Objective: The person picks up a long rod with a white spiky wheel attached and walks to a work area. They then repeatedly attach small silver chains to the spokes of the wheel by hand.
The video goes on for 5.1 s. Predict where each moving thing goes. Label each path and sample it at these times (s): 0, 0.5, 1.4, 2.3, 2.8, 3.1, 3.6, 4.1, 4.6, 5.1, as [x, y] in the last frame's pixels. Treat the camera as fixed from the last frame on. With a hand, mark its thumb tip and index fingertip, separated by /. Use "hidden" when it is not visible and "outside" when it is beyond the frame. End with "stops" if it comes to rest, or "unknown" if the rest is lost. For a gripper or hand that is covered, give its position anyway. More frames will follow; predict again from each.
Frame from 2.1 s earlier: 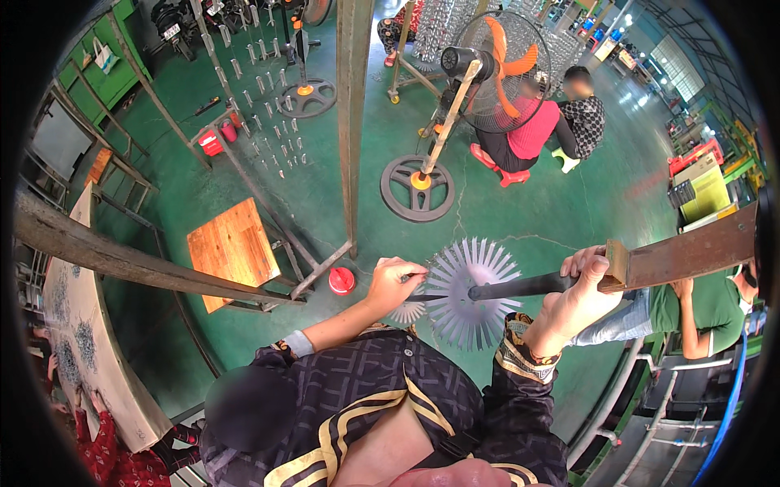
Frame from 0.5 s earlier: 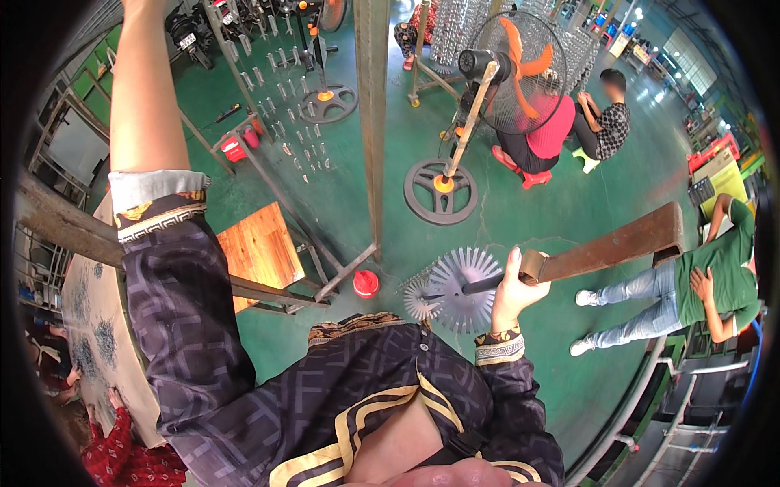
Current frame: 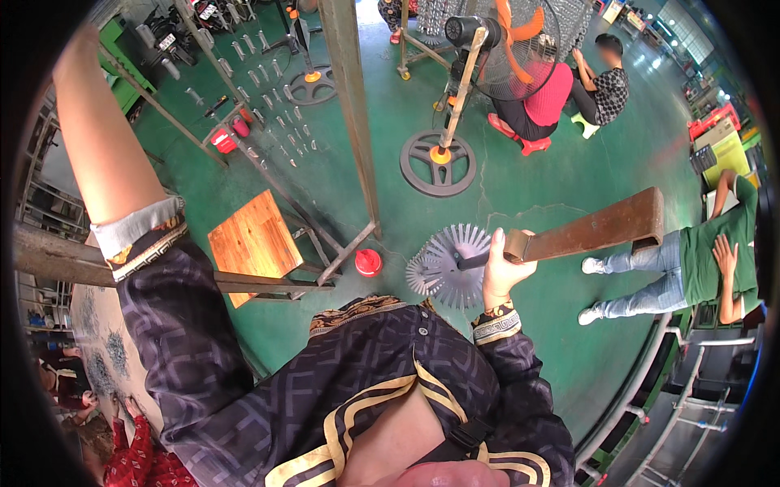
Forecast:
long rod with white spiky wheels: [473, 262] [475, 261] [479, 261] [463, 270] [456, 266] [455, 269] [454, 268] [453, 271] [461, 279] [461, 285]
small silver chain: hidden hidden [319, 210] [389, 239] [408, 264] [413, 268] [419, 268] [418, 260] hidden hidden
right hand: [500, 232]/[521, 231] [487, 239]/[510, 240] [465, 247]/[486, 253] [473, 270]/[492, 262] [478, 269]/[492, 264] [479, 276]/[493, 270] [480, 278]/[493, 272] [479, 276]/[492, 273] [486, 275]/[501, 271] [482, 275]/[502, 271]

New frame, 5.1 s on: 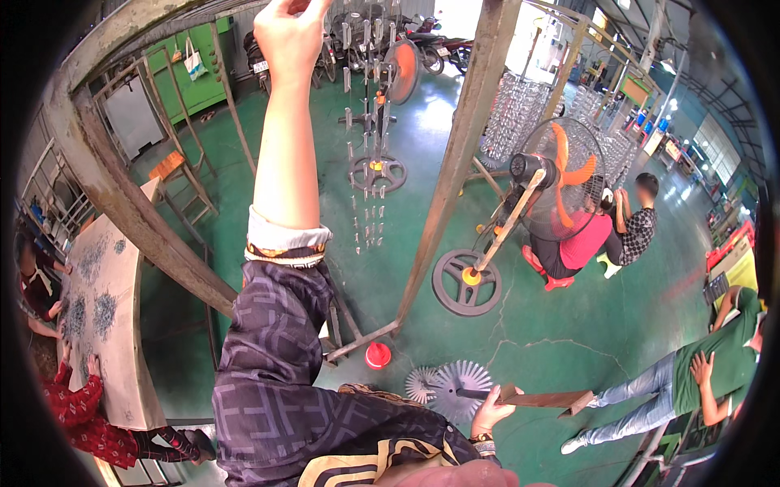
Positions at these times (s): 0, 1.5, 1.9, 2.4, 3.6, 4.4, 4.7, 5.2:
long rod with white spiky wheels: [473, 393] [522, 377] [543, 377] [564, 383] [565, 395] [572, 397] stops
small silver chain: hidden [344, 226] [421, 314] [460, 358] hidden hidden hidden hidden
small silver chain: hidden hidden hidden hidden hidden hidden [346, 150] [379, 232]
left hand: outside [302, 57]/[300, 38] [424, 266]/[425, 259] [469, 343]/[470, 338] [409, 190]/[412, 186] outside outside [377, 83]/[376, 75]
right hand: [494, 387]/[512, 386] [574, 351]/[572, 362] [611, 345]/[607, 357] [646, 339]/[638, 353] [659, 348]/[649, 359] [650, 354]/[645, 367] stops

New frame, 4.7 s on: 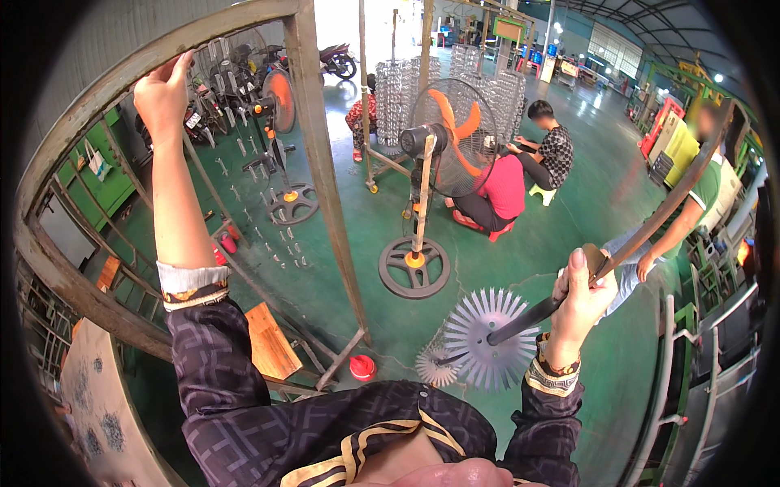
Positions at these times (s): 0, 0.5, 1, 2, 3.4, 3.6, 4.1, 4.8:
long rod with white spiky wheels: [519, 324] [520, 322] [513, 319] [511, 317] [512, 323] [528, 325] [544, 330] [533, 317]
small silver chain: [232, 195] [274, 251] [375, 308] [445, 338] hidden hidden hidden hidden
left hand: [185, 54]/[179, 56] [226, 131]/[224, 124] [372, 277]/[372, 271] [441, 331]/[441, 326] [221, 44]/[203, 46] [207, 48]/[194, 44] unknown

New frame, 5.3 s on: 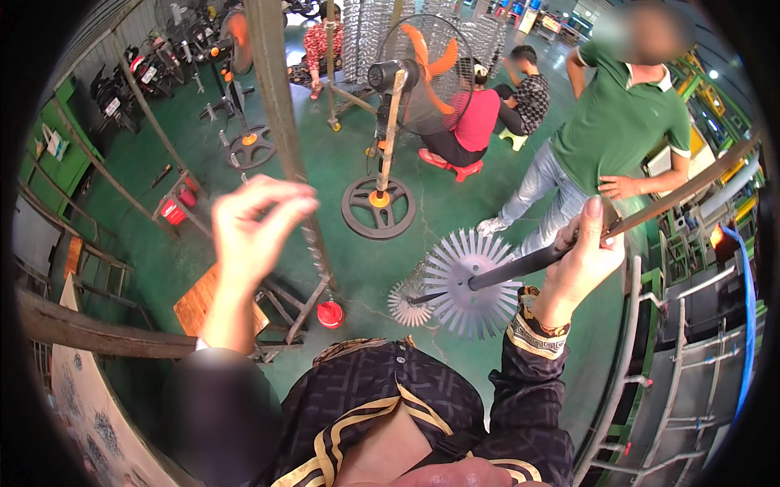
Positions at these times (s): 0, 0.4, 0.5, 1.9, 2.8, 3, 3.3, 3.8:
long rod with white spiky wheels: [509, 270] [514, 261] [516, 266] [496, 267] [498, 279] [509, 281] [513, 285] [528, 279]
small silver chain: [317, 253] [389, 289] [394, 287] [405, 287] hidden hidden hidden hidden
left hand: [306, 201]/[307, 195] [383, 259]/[383, 253] [389, 259]/[389, 253] [402, 285]/[403, 273] outside outside outside [148, 19]/[148, 9]
right hand: [591, 196]/[591, 211] [562, 180]/[572, 202] [568, 185]/[575, 208] [575, 188]/[573, 199] [570, 196]/[573, 210] [571, 200]/[576, 210] [575, 202]/[577, 221] [599, 202]/[598, 221]

